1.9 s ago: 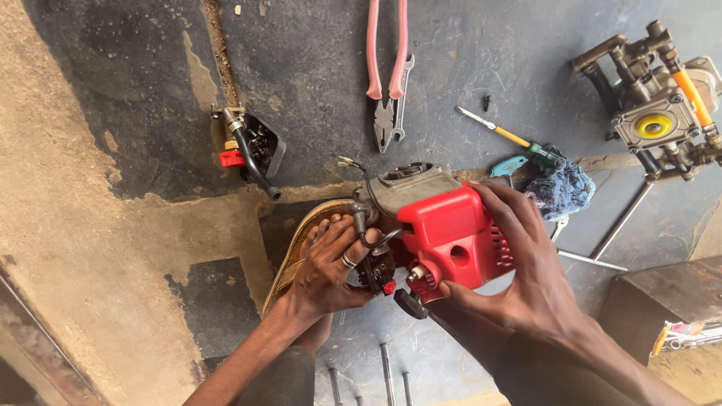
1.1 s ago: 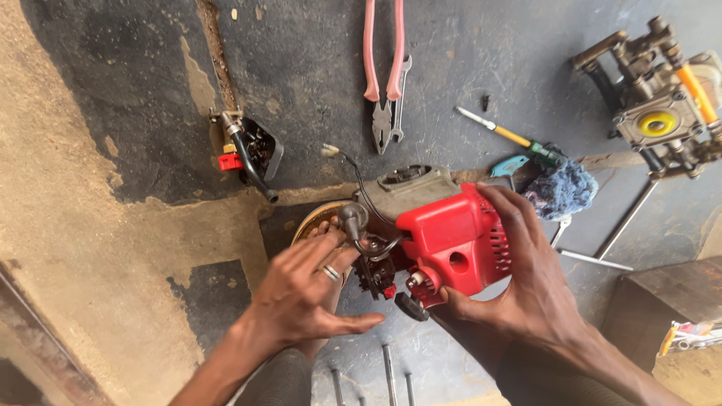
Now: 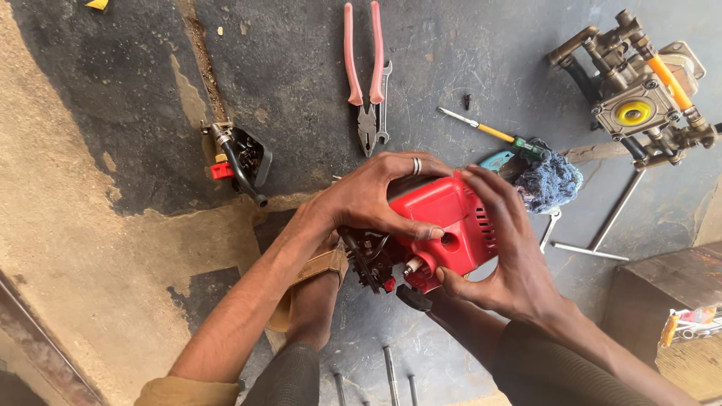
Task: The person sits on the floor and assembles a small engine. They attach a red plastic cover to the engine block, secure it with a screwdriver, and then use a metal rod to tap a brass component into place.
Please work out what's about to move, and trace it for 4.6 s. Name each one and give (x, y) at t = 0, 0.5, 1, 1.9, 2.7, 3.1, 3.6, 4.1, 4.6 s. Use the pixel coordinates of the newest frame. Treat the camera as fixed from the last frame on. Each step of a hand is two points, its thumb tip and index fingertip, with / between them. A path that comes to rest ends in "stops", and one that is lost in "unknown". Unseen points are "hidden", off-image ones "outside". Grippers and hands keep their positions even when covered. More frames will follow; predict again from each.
red plastic engine cover: (446, 228) (454, 229) (447, 222) (444, 229) (449, 226) (430, 221) (430, 236) (436, 246) (427, 164)
small metal engine block: (380, 245) (377, 246) (375, 240) (375, 238) (379, 240) (372, 246) (383, 242) (388, 237) (383, 213)
left hand: (432, 240)/(453, 181) (433, 239)/(457, 181) (431, 222)/(454, 173) (424, 208)/(444, 161) (414, 198)/(431, 151) (415, 210)/(394, 153) (441, 292)/(431, 212) (433, 300)/(420, 241) (408, 226)/(387, 138)
right hand: (440, 273)/(465, 174) (448, 254)/(483, 168) (437, 234)/(461, 173) (379, 198)/(364, 157) (382, 184)/(361, 137) (425, 163)/(384, 102) (444, 176)/(407, 98) (485, 187)/(421, 128) (488, 169)/(456, 115)

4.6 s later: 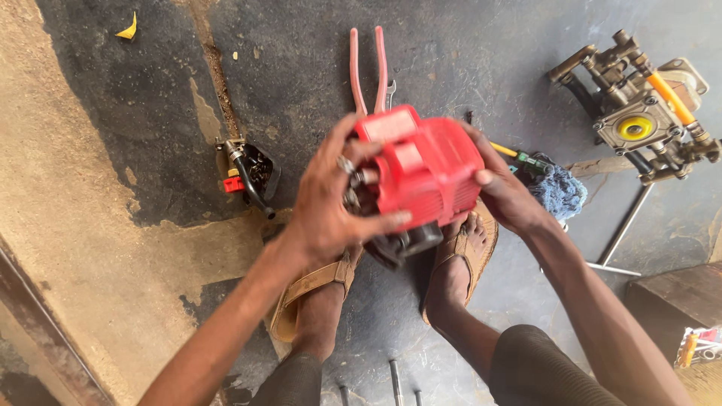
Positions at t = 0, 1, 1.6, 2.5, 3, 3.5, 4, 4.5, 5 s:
red plastic engine cover: (422, 169) (406, 127) (418, 107) (411, 147) (419, 153) (417, 157) (417, 154) stops
small metal engine block: (384, 214) (370, 171) (380, 142) (358, 166) (361, 166) (360, 168) (358, 165) stops
small black screw: (469, 116) (469, 116) (469, 116) (469, 116) (464, 116) (466, 173) (442, 206) hidden hidden
left hand: (406, 225)/(383, 145) (382, 136)/(376, 71) (413, 201)/(410, 110) (413, 209)/(406, 163) (413, 206)/(411, 171) (403, 214)/(411, 175) (410, 201)/(413, 170) (408, 205)/(411, 172) (408, 208)/(414, 175)
right hand: (477, 171)/(450, 126) (458, 104)/(442, 83) (457, 101)/(445, 80) (453, 156)/(450, 113) (465, 122)/(469, 102) (476, 174)/(481, 161) (455, 214)/(458, 197) (437, 226)/(435, 208) (444, 233)/(432, 205)

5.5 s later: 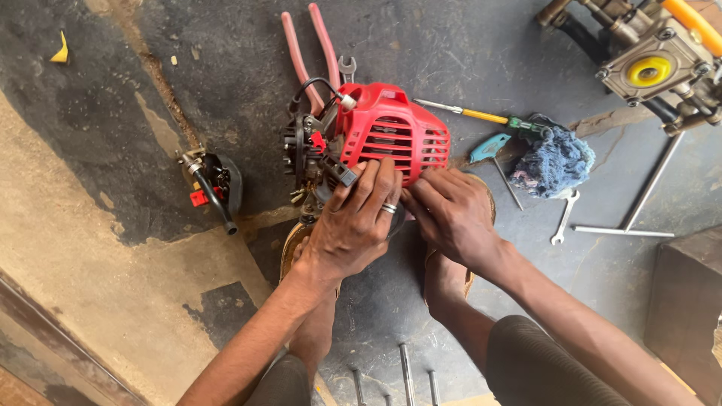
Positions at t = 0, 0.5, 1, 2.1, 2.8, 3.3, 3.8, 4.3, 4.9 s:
red plastic engine cover: (391, 135) (395, 141) (395, 138) (392, 128) (391, 127) (389, 123) (390, 119) (391, 117) (390, 125)
small metal engine block: (325, 165) (328, 162) (330, 159) (330, 145) (327, 144) (324, 141) (323, 136) (321, 136) (317, 143)
teal T-handle screwdriver: (490, 148) (490, 148) (488, 157) (559, 202) (543, 187) (539, 242) (531, 236) (545, 233) (557, 207)
left hand: (387, 210)/(393, 165) (388, 213)/(397, 164) (392, 215)/(399, 159) (397, 201)/(392, 158) (394, 199)/(395, 152) (395, 198)/(395, 145) (392, 198)/(389, 150) (390, 201)/(393, 139) (387, 205)/(388, 141)
right hand: (405, 199)/(418, 197) (476, 163)/(482, 151) (491, 160)/(484, 140) (534, 198)/(548, 174) (500, 184)/(501, 147) (518, 279)/(519, 178) (507, 192)/(488, 156) (498, 214)/(498, 161) (532, 169)/(509, 157)

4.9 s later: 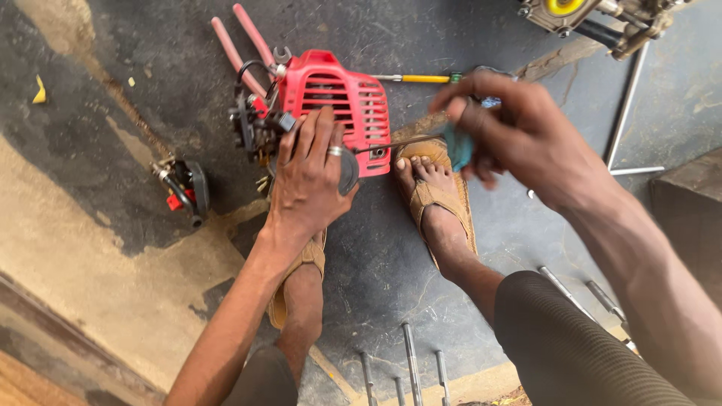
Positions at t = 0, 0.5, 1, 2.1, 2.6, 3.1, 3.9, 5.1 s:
red plastic engine cover: (337, 108) (336, 106) (336, 109) (330, 100) (330, 96) (331, 96) (344, 92) (359, 92)
small metal engine block: (273, 135) (274, 134) (278, 135) (273, 127) (269, 119) (269, 120) (283, 115) (296, 111)
teal T-handle screwdriver: (457, 141) (412, 95) hidden (427, 16) (453, 87) (433, 85) (446, 130) hidden
left hand: (353, 184)/(337, 123) (355, 182)/(340, 123) (356, 183)/(340, 135) (349, 175)/(340, 122) (358, 172)/(345, 118) (358, 175)/(350, 117) (384, 137)/(383, 128) (371, 150)/(383, 142)
right hand: (445, 115)/(431, 110) (435, 185)/(406, 136) (443, 33)/outside (427, 33)/outside (422, 121)/(436, 71) (404, 117)/(413, 60) (489, 144)/(420, 107) (434, 173)/(406, 139)

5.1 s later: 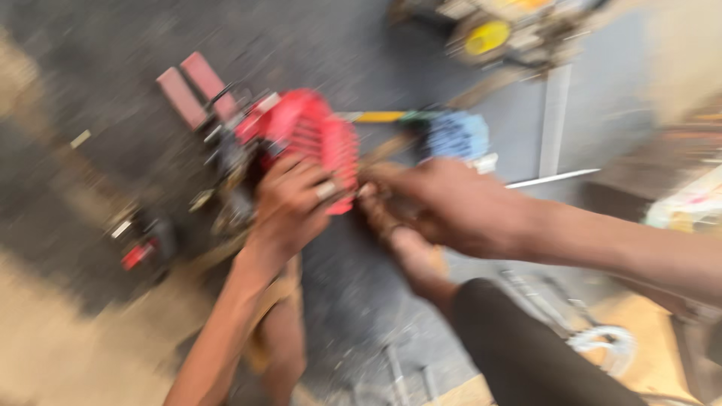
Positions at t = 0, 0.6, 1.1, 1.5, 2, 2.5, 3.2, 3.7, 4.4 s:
red plastic engine cover: (310, 141) (239, 131) (274, 92) (308, 113) (301, 122) (312, 127) (295, 119) (307, 123) (304, 116)
small metal engine block: (246, 169) (167, 133) (201, 111) (239, 123) (238, 149) (249, 150) (238, 149) (240, 146) (243, 147)
teal T-handle screwdriver: hidden hidden (356, 96) (359, 125) (363, 161) (351, 141) (355, 149) (358, 156) hidden
left hand: (330, 197)/(341, 189) (267, 173)/(265, 165) (304, 133)/(302, 121) (320, 157)/(318, 151) (338, 166)/(333, 162) (337, 171)/(333, 167) (329, 169)/(325, 163) (330, 172)/(327, 165) (322, 170)/(322, 166)
right hand: (390, 228)/(358, 196) (308, 191)/(278, 186) (391, 160)/(334, 116) (381, 191)/(357, 167) (399, 178)/(323, 155) (394, 165)/(369, 154) (388, 174)/(335, 152) (348, 174)/(383, 173) (383, 169)/(367, 158)

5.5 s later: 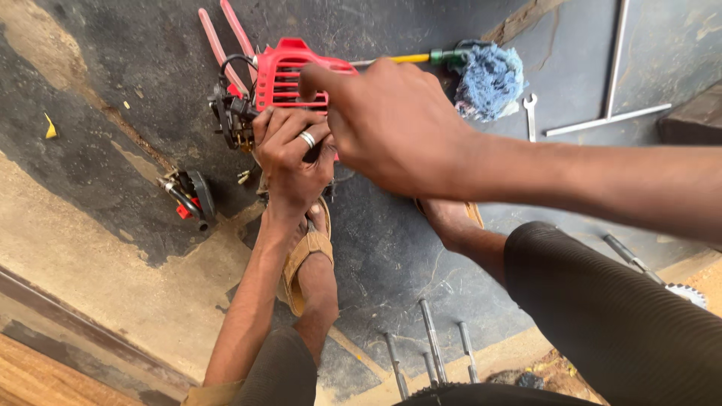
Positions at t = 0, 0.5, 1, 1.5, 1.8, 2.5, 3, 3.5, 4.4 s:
teal T-handle screwdriver: hidden hidden (335, 133) (305, 127) (309, 124) (320, 119) (318, 134) (318, 96) hidden
left hand: (334, 135)/(330, 132) (332, 132)/(328, 122) (331, 138)/(323, 131) (322, 145)/(317, 137) (330, 142)/(320, 124) (329, 140)/(321, 137) (329, 138)/(322, 137) (335, 133)/(329, 125) (336, 135)/(326, 128)
right hand: (331, 116)/(302, 85) (363, 136)/(352, 118) (374, 118)/(321, 105) (330, 138)/(375, 137) (345, 146)/(377, 117) (393, 135)/(337, 104) (331, 143)/(318, 117) (335, 140)/(318, 115) (321, 158)/(352, 119)

